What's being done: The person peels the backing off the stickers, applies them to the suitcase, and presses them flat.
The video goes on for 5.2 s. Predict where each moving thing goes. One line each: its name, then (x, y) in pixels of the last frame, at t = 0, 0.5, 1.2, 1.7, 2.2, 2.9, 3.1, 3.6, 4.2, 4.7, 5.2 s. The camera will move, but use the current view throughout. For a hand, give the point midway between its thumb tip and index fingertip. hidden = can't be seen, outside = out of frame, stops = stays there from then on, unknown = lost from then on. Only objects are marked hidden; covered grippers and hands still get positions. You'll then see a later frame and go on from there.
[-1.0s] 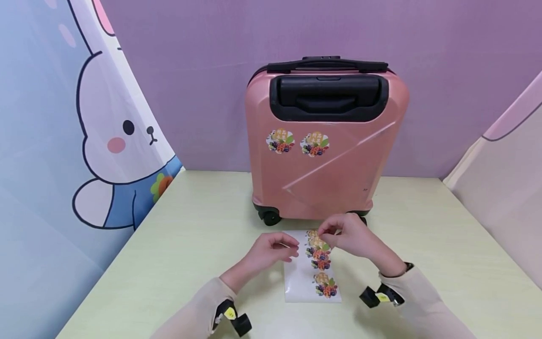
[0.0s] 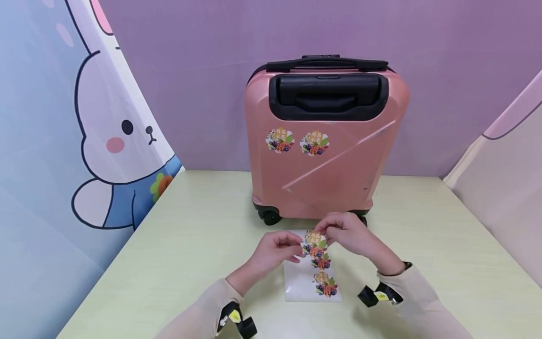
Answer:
round fruit sticker: (315, 245) (312, 243) (308, 235) (305, 228) (302, 219) (298, 207) (296, 203) (289, 195) (282, 187) (276, 179) (274, 175)
left hand: (300, 247) (298, 245) (294, 235) (291, 227) (288, 217) (284, 207) (281, 203) (274, 197) (267, 192) (263, 188) (262, 185)
right hand: (319, 232) (316, 237) (313, 229) (311, 221) (311, 209) (309, 196) (309, 192) (304, 186) (296, 183) (292, 178) (289, 173)

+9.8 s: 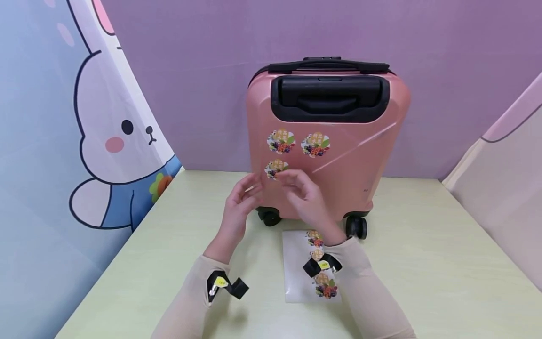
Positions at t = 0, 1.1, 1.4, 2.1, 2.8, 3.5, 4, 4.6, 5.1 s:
left hand: (255, 186) (255, 186) (255, 186) (255, 188) (257, 200) (260, 215) (266, 229) (272, 237) (276, 241)
right hand: (281, 183) (279, 168) (272, 173) (274, 186) (282, 205) (291, 226) (303, 236) (320, 243) (330, 245)

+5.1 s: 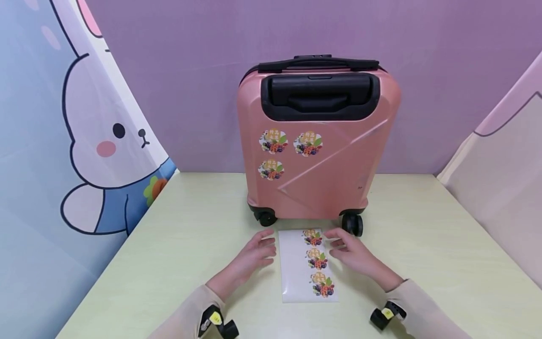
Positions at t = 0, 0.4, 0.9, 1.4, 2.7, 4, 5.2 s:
white sticker backing sheet: (307, 266) (307, 266) (307, 265) (306, 272) (300, 269) (293, 268) (296, 265)
left hand: (272, 241) (278, 243) (282, 248) (284, 247) (282, 237) stops
right hand: (326, 244) (327, 243) (329, 242) (329, 241) (317, 235) (315, 236) (321, 233)

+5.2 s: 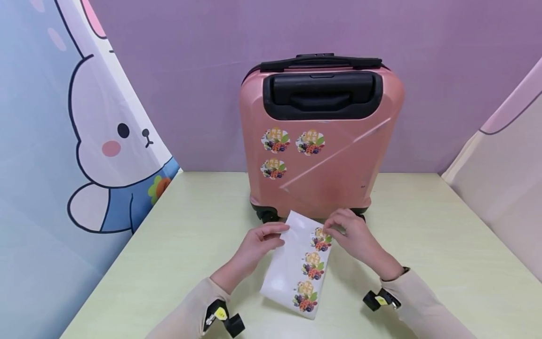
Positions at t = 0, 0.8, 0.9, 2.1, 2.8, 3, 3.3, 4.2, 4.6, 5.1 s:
round fruit sticker: (321, 239) (324, 238) (323, 237) (322, 235) (319, 233) (318, 233) (318, 231) (323, 232) stops
white sticker backing sheet: (299, 264) (309, 269) (309, 268) (315, 269) (311, 268) (309, 266) (307, 265) (309, 259) (309, 259) (306, 255)
left hand: (284, 235) (283, 219) (285, 218) (291, 225) (287, 223) (285, 223) (284, 222) (280, 220) (279, 221) (273, 219)
right hand: (323, 232) (324, 229) (323, 228) (317, 227) (318, 226) (320, 226) (321, 225) (323, 222) stops

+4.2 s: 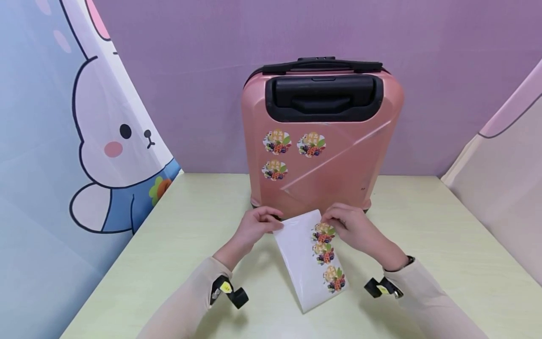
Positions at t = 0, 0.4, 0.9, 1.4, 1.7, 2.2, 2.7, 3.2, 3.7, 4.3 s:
round fruit sticker: (324, 233) (324, 232) (324, 230) (325, 230) (325, 230) (326, 230) (326, 229) (324, 225) (318, 223) (310, 224)
white sticker backing sheet: (310, 260) (310, 260) (307, 256) (298, 257) (296, 265) (296, 267) stops
left hand: (281, 221) (280, 222) (274, 220) (268, 220) (269, 223) (267, 227) (261, 226) (267, 223) (283, 223) (294, 225)
right hand: (323, 223) (325, 223) (327, 221) (327, 221) (327, 221) (328, 221) (327, 221) (326, 217) (322, 213) (316, 213)

